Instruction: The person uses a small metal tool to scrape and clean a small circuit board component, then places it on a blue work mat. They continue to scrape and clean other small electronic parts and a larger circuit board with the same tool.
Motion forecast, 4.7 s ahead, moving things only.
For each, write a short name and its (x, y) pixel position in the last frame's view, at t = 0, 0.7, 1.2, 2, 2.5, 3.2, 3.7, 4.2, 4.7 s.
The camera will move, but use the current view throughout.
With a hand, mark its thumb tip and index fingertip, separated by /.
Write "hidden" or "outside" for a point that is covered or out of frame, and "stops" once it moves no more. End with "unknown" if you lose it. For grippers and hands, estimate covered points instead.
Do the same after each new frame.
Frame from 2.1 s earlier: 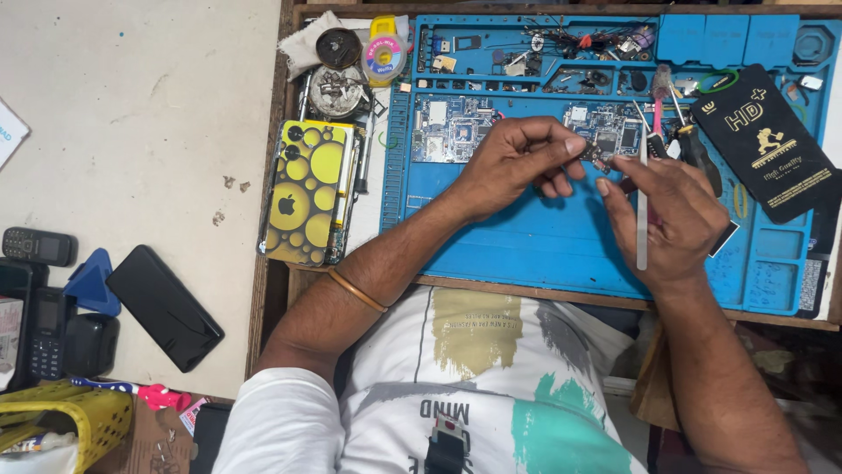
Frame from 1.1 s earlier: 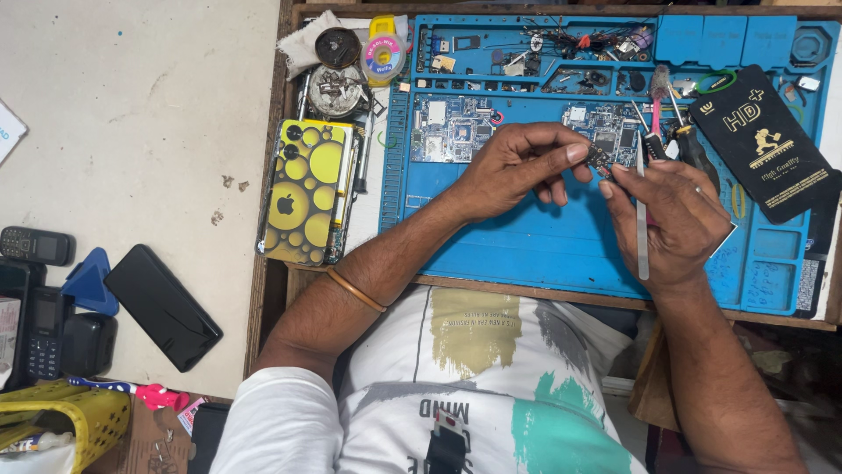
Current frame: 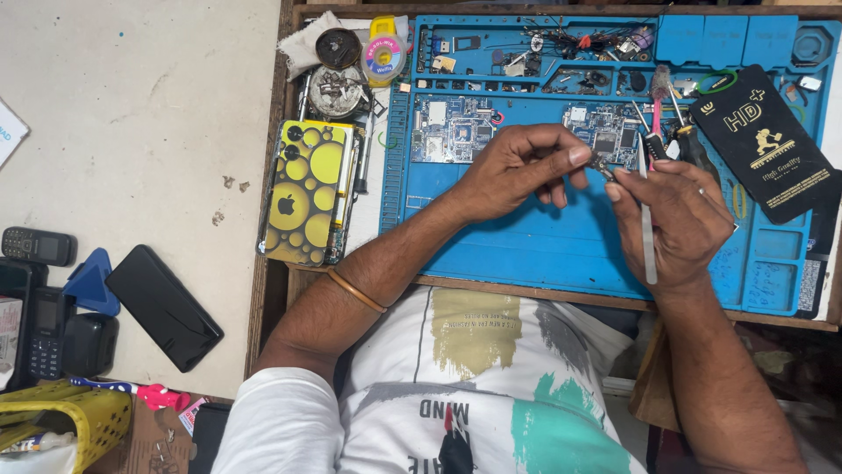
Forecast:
metal tweezers: (646, 215) (642, 212) (642, 217) (628, 222) (635, 210) (660, 210) (671, 206) (685, 213) (664, 202)
small dark circuit board piece: (601, 167) (593, 177) (592, 174) (590, 183) (590, 191) (608, 184) (614, 182) (608, 174) (601, 166)
left hand: (577, 155)/(584, 169) (576, 154)/(555, 188) (569, 145)/(563, 181) (579, 171)/(574, 172) (582, 180)/(584, 175) (582, 183)/(595, 162) (583, 191)/(598, 163) (578, 174)/(584, 151) (574, 167)/(578, 154)
right hand: (608, 186)/(622, 176) (602, 190)/(616, 180) (602, 191)/(617, 188) (586, 203)/(600, 195) (601, 192)/(608, 173) (623, 184)/(626, 183) (637, 176)/(634, 185) (639, 176)/(627, 179) (624, 181)/(633, 169)

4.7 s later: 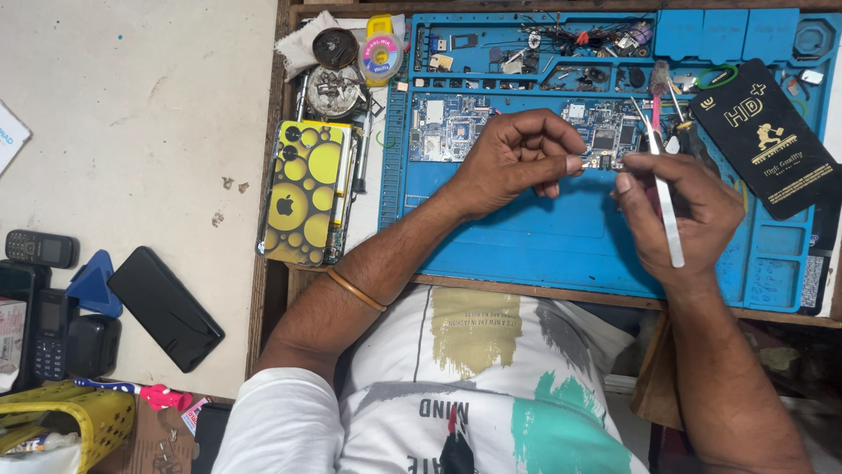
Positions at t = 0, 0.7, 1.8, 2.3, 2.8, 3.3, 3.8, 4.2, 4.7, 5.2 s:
metal tweezers: (663, 198) (662, 201) (657, 198) (651, 204) (644, 207) (639, 204) (653, 200) (656, 190) (649, 197) (647, 172)
small dark circuit board piece: (600, 162) (604, 170) (599, 172) (600, 179) (585, 139) (589, 140) (592, 146) (588, 143) (588, 142) (576, 116)
left hand: (573, 163)/(577, 150) (578, 173)/(590, 160) (579, 178)/(592, 163) (580, 173)/(589, 164) (571, 140)/(591, 114) (575, 145)/(594, 122) (577, 146)/(593, 129) (574, 148)/(587, 127) (577, 145)/(584, 129) (577, 132)/(585, 110)
right hand: (623, 177)/(632, 164) (619, 178)/(627, 177) (612, 182)/(627, 177) (607, 185)/(621, 178) (639, 193)/(624, 173) (636, 189)/(621, 178) (638, 176)/(629, 160) (631, 173)/(620, 181) (621, 172)/(620, 177) (630, 175)/(628, 153)

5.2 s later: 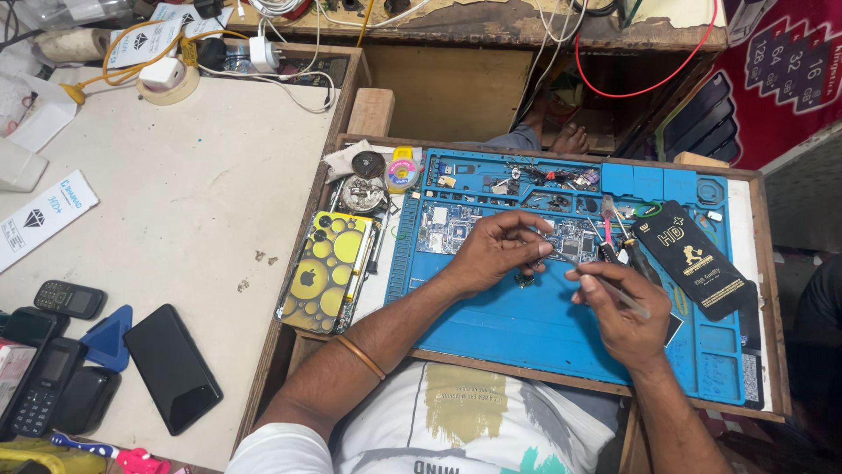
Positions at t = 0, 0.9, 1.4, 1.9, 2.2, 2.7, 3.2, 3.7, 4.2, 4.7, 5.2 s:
metal tweezers: (599, 280) (633, 278) (630, 284) (611, 288) (603, 288) stops
small dark circuit board piece: (543, 238) (563, 259) (541, 234) (564, 253) (562, 258) (561, 271) (565, 271) (560, 264) (564, 262) (566, 269) (565, 269)
left hand: (545, 249)/(550, 236) (549, 262)/(560, 254) (546, 240)/(554, 222) (550, 252)/(552, 254) (553, 261)/(553, 266) (554, 262)/(558, 262) (556, 270)/(554, 264) (554, 255)/(554, 258) (554, 257)/(548, 266) (556, 264)/(557, 265) (553, 257)/(552, 270)
right hand: (587, 282)/(583, 267) (599, 275)/(589, 260) (602, 272)/(593, 255) (587, 271)/(579, 252) (565, 281)/(574, 252) (559, 288)/(567, 264) (568, 279)/(571, 271) (559, 285)/(568, 272) (562, 284)/(571, 257) (566, 278)/(571, 267) (563, 283)/(572, 260)

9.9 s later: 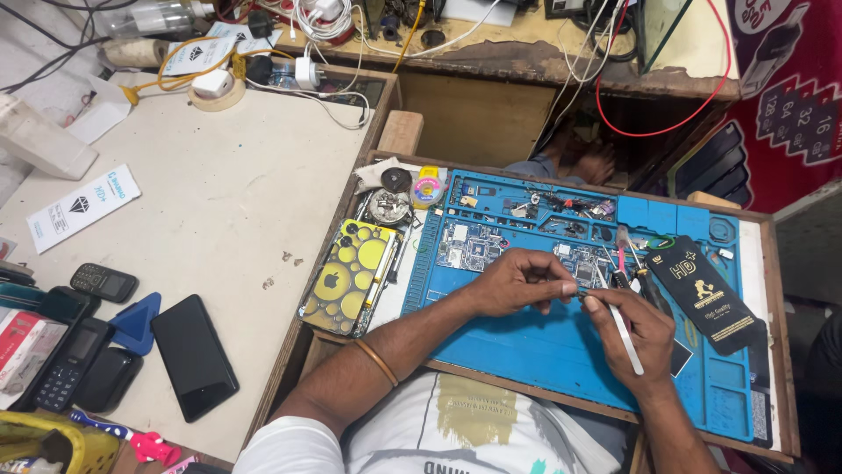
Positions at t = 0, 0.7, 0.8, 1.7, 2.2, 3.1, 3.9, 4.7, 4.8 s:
metal tweezers: (617, 317) (612, 334) (620, 330) (641, 324) (637, 328) (611, 323) (641, 321) (617, 312) (616, 307)
small dark circuit board piece: (581, 294) (575, 299) (560, 274) hidden hidden (512, 304) hidden hidden hidden
large blue L-shaped circuit board: (583, 265) (583, 265) (583, 265) (578, 268) (573, 272) (551, 227) (575, 255) (569, 261) (568, 261)
left hand: (568, 289)/(572, 290) (568, 291)/(561, 300) (561, 273)/(559, 276) (562, 291)/(572, 251) (555, 299)/(565, 256) (531, 234)/(526, 194) (567, 297)/(562, 232) (563, 302)/(560, 241) (564, 303)/(559, 241)
right hand: (589, 301)/(590, 290) (581, 312)/(585, 307) (591, 305)/(598, 302) (609, 298)/(621, 298) (605, 302)/(615, 301) (579, 309)/(587, 301) (614, 301)/(615, 308) (601, 312)/(608, 291) (601, 310)/(610, 290)

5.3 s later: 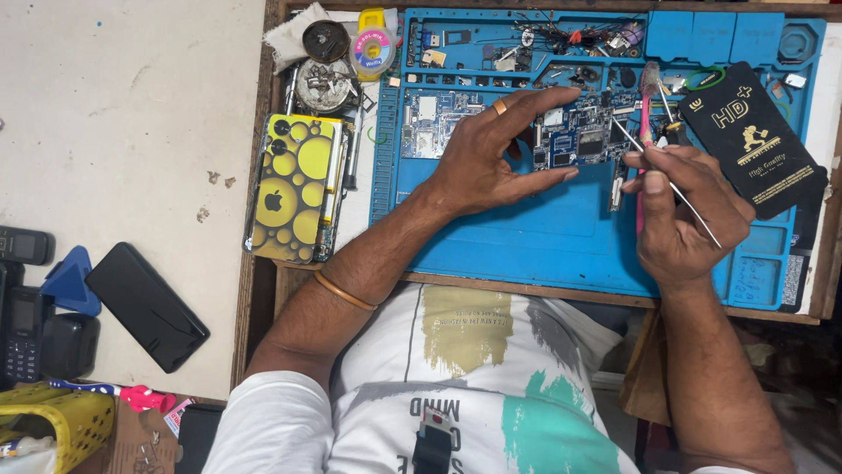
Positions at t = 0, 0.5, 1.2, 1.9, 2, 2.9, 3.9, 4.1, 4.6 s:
metal tweezers: (667, 183) (711, 179) (698, 181) (657, 193) (654, 195) (640, 201) (616, 209) (609, 210) (608, 212)
large blue L-shaped circuit board: (584, 132) (583, 135) (587, 134) (585, 128) (580, 121) (574, 121) (576, 138) (573, 131) (567, 127)
left hand: (571, 181)/(572, 91) (567, 184)/(568, 97) (568, 177)/(576, 109) (573, 179)/(568, 90) (572, 176)/(564, 85) (569, 169)/(555, 83) (570, 179)/(566, 104) (571, 173)/(562, 96) (566, 168)/(550, 88)
right hand: (654, 169)/(649, 152) (695, 156)/(687, 138) (677, 153)/(671, 144) (648, 179)/(644, 173) (644, 179)/(638, 175) (625, 191)/(623, 185) (597, 191)/(599, 189) (595, 195)/(595, 192) (592, 199)/(591, 195)

